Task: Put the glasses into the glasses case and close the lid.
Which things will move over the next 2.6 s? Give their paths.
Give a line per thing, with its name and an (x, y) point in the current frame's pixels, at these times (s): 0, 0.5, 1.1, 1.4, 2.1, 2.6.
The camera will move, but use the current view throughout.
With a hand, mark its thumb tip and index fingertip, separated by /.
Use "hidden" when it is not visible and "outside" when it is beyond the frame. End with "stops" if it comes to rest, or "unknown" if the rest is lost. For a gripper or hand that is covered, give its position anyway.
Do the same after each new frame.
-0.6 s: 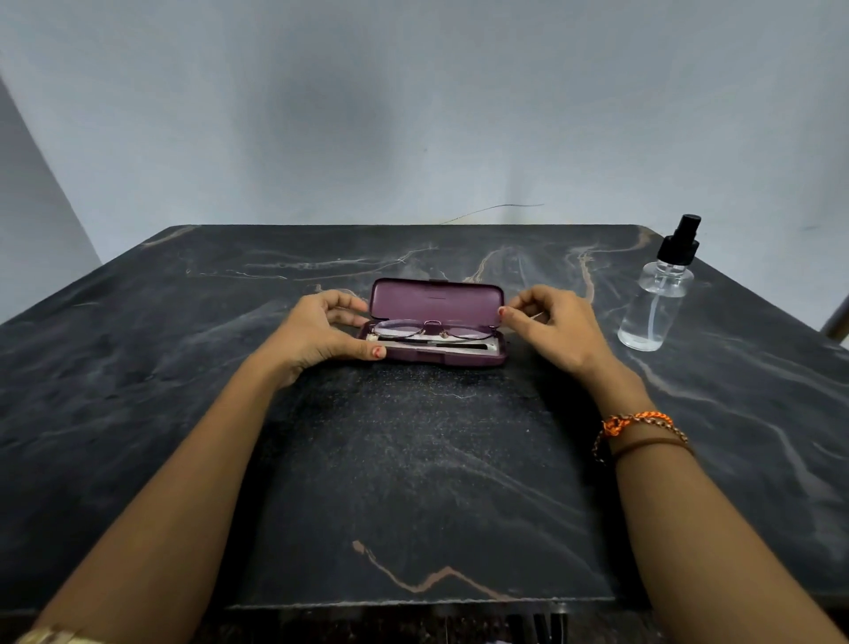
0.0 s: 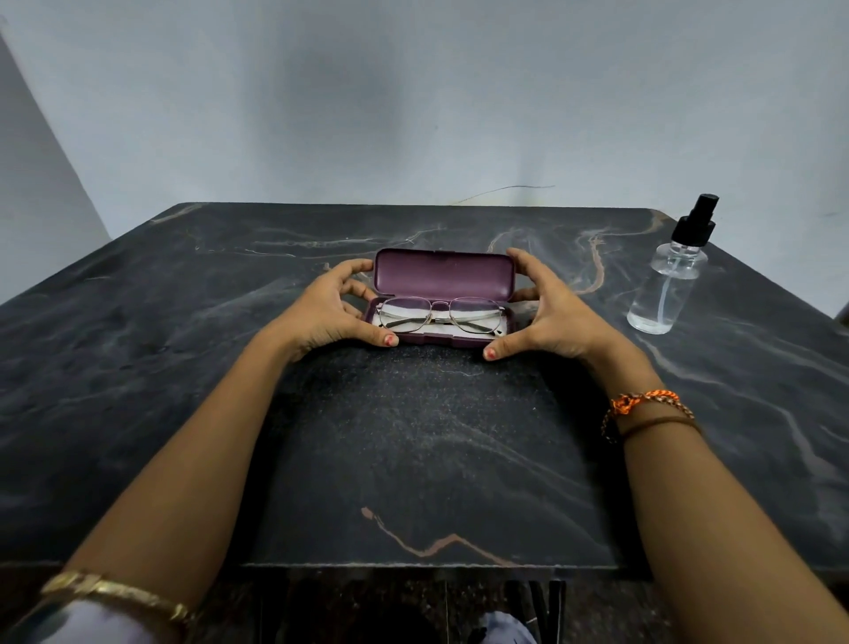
left hand: (392, 343)/(384, 266) (396, 338)/(398, 282) (408, 338)/(416, 287) (406, 338)/(408, 288) (402, 333)/(400, 288) (405, 339)/(403, 296)
right hand: (480, 354)/(498, 250) (487, 346)/(497, 284) (476, 345)/(468, 295) (473, 337)/(465, 288) (472, 338)/(468, 292) (472, 337)/(466, 295)

